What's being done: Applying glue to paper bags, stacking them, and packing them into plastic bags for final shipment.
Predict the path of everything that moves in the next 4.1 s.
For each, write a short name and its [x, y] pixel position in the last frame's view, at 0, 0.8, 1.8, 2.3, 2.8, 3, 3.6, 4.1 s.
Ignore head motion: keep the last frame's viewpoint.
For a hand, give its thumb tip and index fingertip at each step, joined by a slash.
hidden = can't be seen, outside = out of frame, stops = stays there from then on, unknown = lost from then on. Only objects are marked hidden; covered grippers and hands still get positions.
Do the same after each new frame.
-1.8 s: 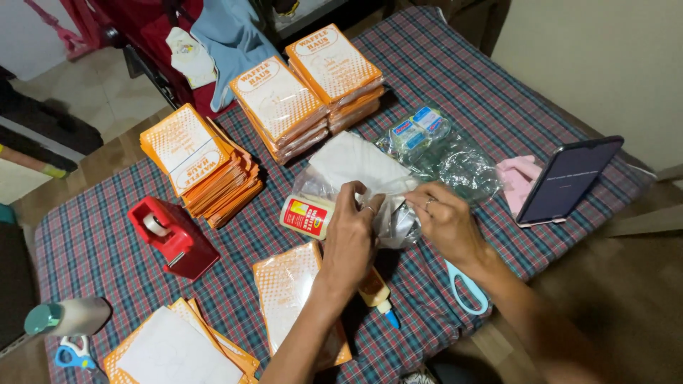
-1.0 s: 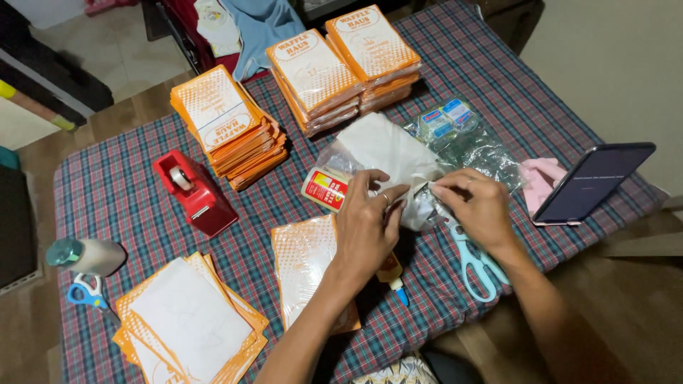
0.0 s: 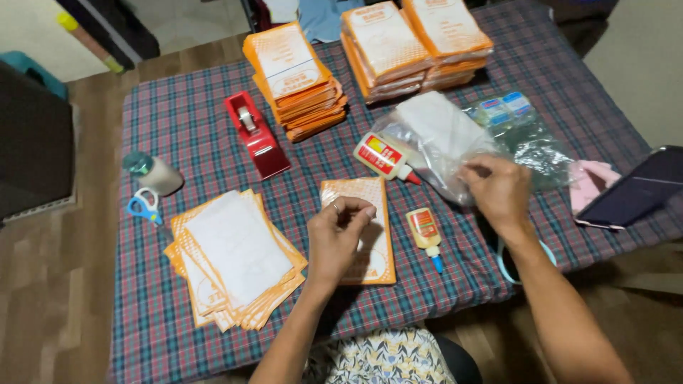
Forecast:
small white paper label: [357, 212] [355, 252] [351, 234] stops
left hand: [375, 213]/[373, 210] [353, 250]/[353, 247] [333, 237]/[339, 234] [332, 237]/[337, 230] [252, 193]/[247, 188] [252, 171]/[235, 157] [254, 165]/[245, 160] [254, 165]/[246, 160]
right hand: [464, 170]/[468, 167] [362, 241]/[361, 242] [355, 222]/[347, 219] [354, 219]/[352, 219] [269, 133]/[279, 139] [249, 139]/[261, 147] [267, 160]/[268, 161] [273, 166]/[283, 157]

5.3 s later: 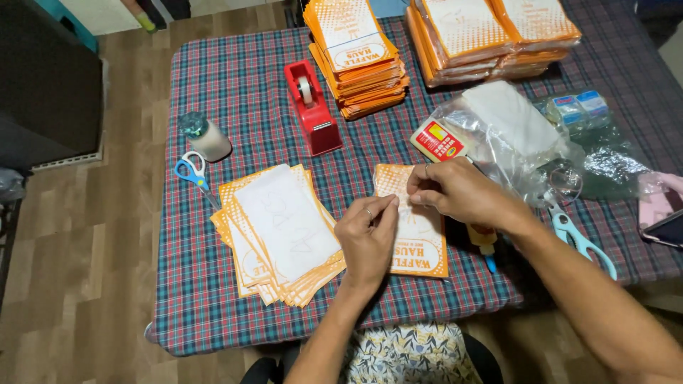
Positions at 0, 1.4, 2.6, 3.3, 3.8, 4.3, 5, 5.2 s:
plastic-wrapped pack of orange paper bags: [413, 223] [413, 223] [406, 217] [413, 203] [451, 143] outside stops
stack of wrapped orange packs: [534, 29] [534, 29] [534, 29] [534, 29] [534, 29] outside [569, 5] [550, 10]
small white paper label: [412, 222] [412, 222] [412, 222] [413, 201] [451, 143] hidden hidden hidden
left hand: [394, 201]/[395, 196] [396, 216]/[400, 215] [391, 224]/[370, 212] [383, 205]/[371, 200] [447, 171]/[411, 142] [482, 21]/[450, 4] [478, 55]/outside [475, 60]/outside
right hand: [410, 199]/[415, 196] [413, 208]/[407, 201] [423, 199]/[424, 173] [442, 224]/[434, 188] [483, 162]/[479, 124] [513, 15]/[516, 12] [567, 18]/[592, 16] [557, 34]/[559, 28]

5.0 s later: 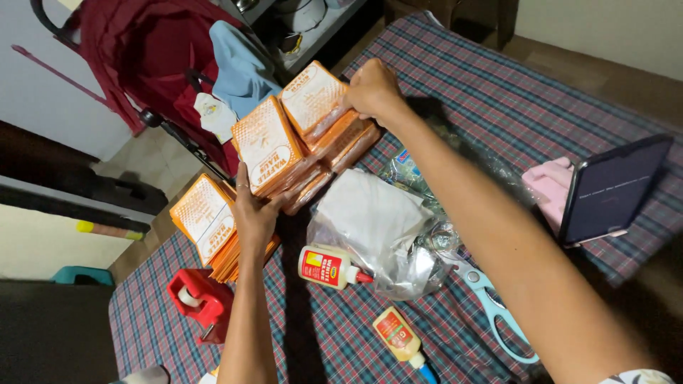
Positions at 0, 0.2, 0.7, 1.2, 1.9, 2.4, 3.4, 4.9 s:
stack of wrapped orange packs: [284, 173] [284, 174] [281, 170] [278, 166] [279, 162] [277, 154] [285, 163] [290, 164]
stack of wrapped orange packs: [326, 112] [326, 113] [323, 112] [321, 113] [318, 113] [313, 111] [305, 116] [285, 127]
left hand: [289, 190]/[239, 163] [290, 195]/[240, 164] [305, 205]/[245, 162] [286, 195]/[233, 157] [303, 196]/[232, 171] [296, 186]/[237, 172] [303, 196]/[242, 181] [293, 185]/[265, 182]
right hand: [345, 107]/[356, 100] [352, 117]/[355, 107] [360, 143]/[366, 117] [363, 140]/[369, 118] [361, 150]/[370, 115] [361, 151]/[370, 116] [362, 151]/[370, 121] [348, 148]/[369, 126]

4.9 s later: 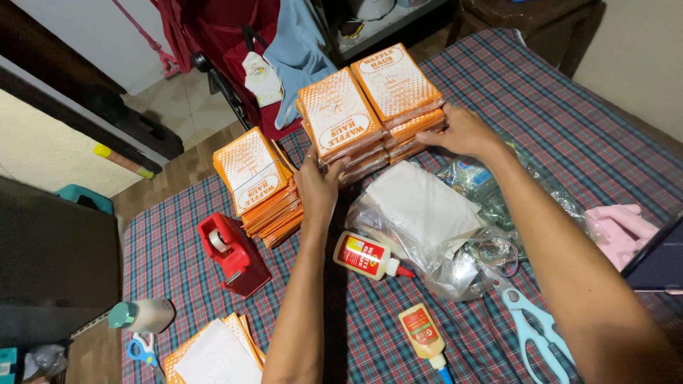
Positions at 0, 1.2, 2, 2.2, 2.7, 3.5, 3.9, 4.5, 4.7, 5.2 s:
plastic-wrapped pack of orange paper bags: [338, 112] [338, 112] [325, 113] [327, 110] [383, 79] [365, 74] [354, 71] [344, 73] [344, 75] [340, 82]
stack of wrapped orange packs: [346, 141] [346, 139] [343, 143] [342, 143] [334, 126] [337, 116] [336, 116] [335, 117] [337, 118] [343, 114]
stack of wrapped orange packs: [400, 95] [391, 99] [311, 124] [311, 124] [311, 124] [344, 114] [344, 110] [355, 112] [360, 113] [375, 116]
left hand: [351, 161]/[321, 151] [347, 153]/[302, 138] [321, 129]/[315, 136] [320, 129]/[332, 137] [330, 116]/[319, 135] [329, 101]/[326, 121] [321, 99]/[331, 125] [323, 100]/[335, 124] [324, 101]/[335, 124] [337, 94]/[340, 113]
right hand: [414, 140]/[436, 125] [410, 96]/[432, 93] [386, 101]/[397, 102] [373, 112]/[385, 110] [429, 67]/[436, 64] [409, 56]/[421, 79] [401, 51]/[420, 72] [403, 55]/[420, 77] [405, 55]/[419, 79] [421, 65]/[425, 87]

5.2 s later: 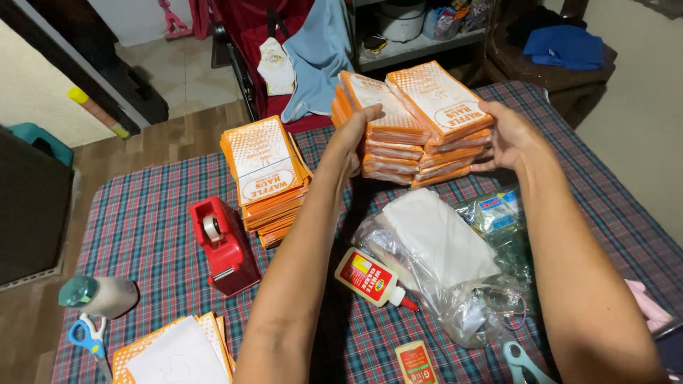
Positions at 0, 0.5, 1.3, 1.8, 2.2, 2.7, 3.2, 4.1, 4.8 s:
bundle of paper bags with white top sheet: [175, 353] [175, 353] [175, 353] [175, 353] outside outside outside outside outside
stack of wrapped orange packs: [382, 128] [375, 135] [393, 132] [370, 140] stops
stack of wrapped orange packs: [448, 144] [447, 147] [438, 159] stops
left hand: [387, 107]/[376, 126] [374, 122]/[367, 138] [389, 128]/[352, 137] [232, 360]/[209, 353] outside outside outside outside outside
right hand: [475, 100]/[466, 122] [476, 104]/[471, 124] [473, 115]/[464, 123] [408, 211]/[405, 198] outside/[246, 337] outside/[222, 364] outside/[240, 364] outside outside/[255, 381]

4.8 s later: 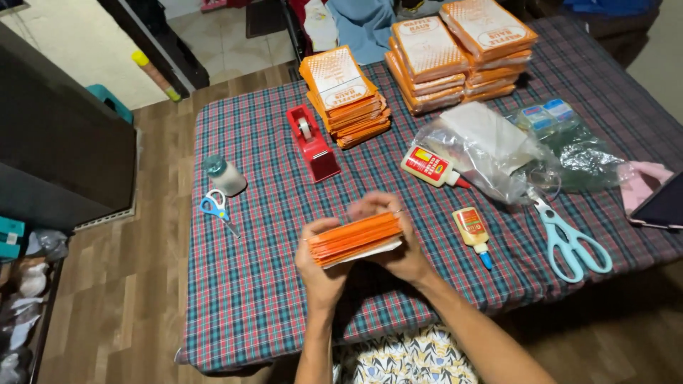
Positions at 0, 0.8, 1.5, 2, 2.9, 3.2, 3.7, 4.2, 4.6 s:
bundle of paper bags with white top sheet: [355, 241] [347, 225] [341, 232] [369, 244] [422, 268] [421, 271] [437, 261] [416, 252] [404, 252]
thin purple rubber band: hidden hidden hidden [554, 192] [414, 259] [426, 270] [420, 253] [420, 270] [400, 252]
left hand: [365, 245]/[333, 222] [363, 238]/[344, 221] [364, 235]/[354, 230] [386, 241]/[376, 225] [427, 272]/[416, 236] [433, 277]/[415, 241] [397, 275]/[408, 286] [413, 272]/[378, 264] [399, 262]/[347, 228]
right hand: [347, 252]/[364, 202] [358, 239]/[378, 179] [531, 188]/[538, 182] [553, 182]/[553, 184] [419, 279]/[404, 215] [425, 289]/[412, 231] [444, 279]/[439, 228] [451, 269]/[453, 215] [443, 247]/[452, 212]

